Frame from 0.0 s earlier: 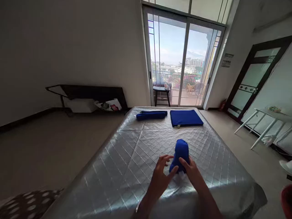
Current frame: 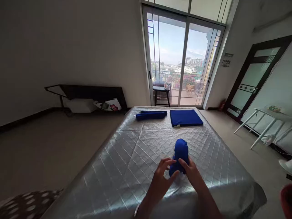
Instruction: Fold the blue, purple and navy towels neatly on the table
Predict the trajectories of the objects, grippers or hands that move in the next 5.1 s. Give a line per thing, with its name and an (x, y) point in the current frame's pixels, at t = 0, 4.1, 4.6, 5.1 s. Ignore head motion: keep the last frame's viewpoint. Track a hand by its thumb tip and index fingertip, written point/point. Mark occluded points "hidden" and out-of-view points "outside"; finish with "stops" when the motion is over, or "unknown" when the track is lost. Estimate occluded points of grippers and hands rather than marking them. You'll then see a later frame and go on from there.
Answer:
blue towel with white tag: (180, 157) (164, 151) (165, 162) (164, 160)
left hand: (175, 167)/(175, 160) (105, 182)/(112, 176) unknown
right hand: (179, 157)/(178, 158) (217, 157)/(214, 160) (225, 170)/(220, 168) (166, 148)/(167, 142)

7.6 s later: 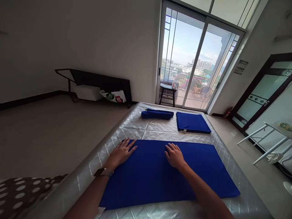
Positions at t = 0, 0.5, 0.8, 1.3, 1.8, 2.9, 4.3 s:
right hand: (167, 150)/(167, 144) (204, 148)/(206, 143) (204, 146)/(206, 141) (181, 149)/(183, 142) (201, 149)/(204, 143) (202, 162)/(203, 155) (177, 150)/(178, 143)

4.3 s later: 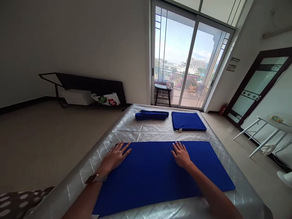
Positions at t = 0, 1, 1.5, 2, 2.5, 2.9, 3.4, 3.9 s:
right hand: (173, 149)/(174, 142) (194, 145)/(195, 139) (177, 149)/(176, 142) (205, 145)/(206, 140) (173, 150)/(172, 143) (192, 147)/(193, 141) (204, 146)/(206, 141) (186, 145)/(186, 140)

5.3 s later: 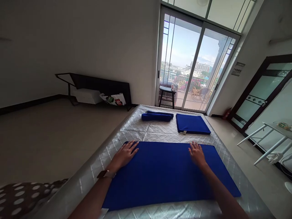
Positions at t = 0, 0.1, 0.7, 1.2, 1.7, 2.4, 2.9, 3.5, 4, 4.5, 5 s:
left hand: (137, 149)/(138, 142) (137, 149)/(138, 142) (136, 150)/(138, 142) (137, 149)/(138, 142) (137, 149)/(138, 142) (136, 149)/(137, 142) (136, 148)/(136, 142) (146, 176)/(148, 164) (121, 192)/(124, 176) (122, 193)/(127, 179) (120, 195)/(127, 179)
right hand: (190, 148)/(189, 142) (181, 150)/(180, 143) (197, 150)/(199, 147) (181, 149)/(182, 143) (199, 150)/(201, 145) (167, 156)/(170, 147) (217, 155)/(220, 150) (179, 173)/(181, 160) (181, 174)/(185, 161) (217, 170)/(222, 163) (172, 159)/(176, 150)

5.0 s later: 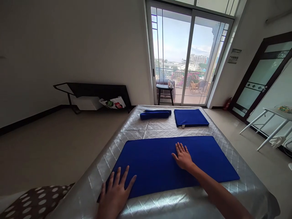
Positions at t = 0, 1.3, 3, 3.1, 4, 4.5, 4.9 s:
blue towel with white tag: (169, 163) (169, 163) (167, 164) (166, 163) (144, 167) (146, 166) (146, 165)
left hand: (128, 188)/(132, 174) (133, 146)/(131, 140) (224, 168)/(226, 171) (215, 163)/(217, 164) (102, 194)/(103, 196) (106, 193)/(107, 191) (102, 184)/(104, 185)
right hand: (172, 152)/(175, 144) (208, 142)/(211, 137) (210, 135)/(211, 136) unknown

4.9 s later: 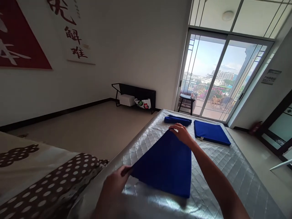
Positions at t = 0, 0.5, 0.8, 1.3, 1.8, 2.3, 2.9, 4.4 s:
blue towel with white tag: (169, 163) (183, 151) (191, 170) (224, 168) (190, 162) (180, 167) (182, 163) (184, 153)
left hand: (133, 166)/(132, 168) (153, 131)/(150, 128) (161, 125)/(158, 123) (198, 153)/(201, 150) (171, 162)/(173, 162) (151, 178)/(153, 177) (153, 172)/(153, 170) (161, 155)/(160, 158)
right hand: (170, 128)/(167, 128) (226, 134)/(223, 132) (239, 147)/(233, 144) (280, 148)/(276, 145) (190, 129)/(188, 126) (209, 195)/(204, 191) (216, 195)/(209, 191) (214, 174)/(209, 172)

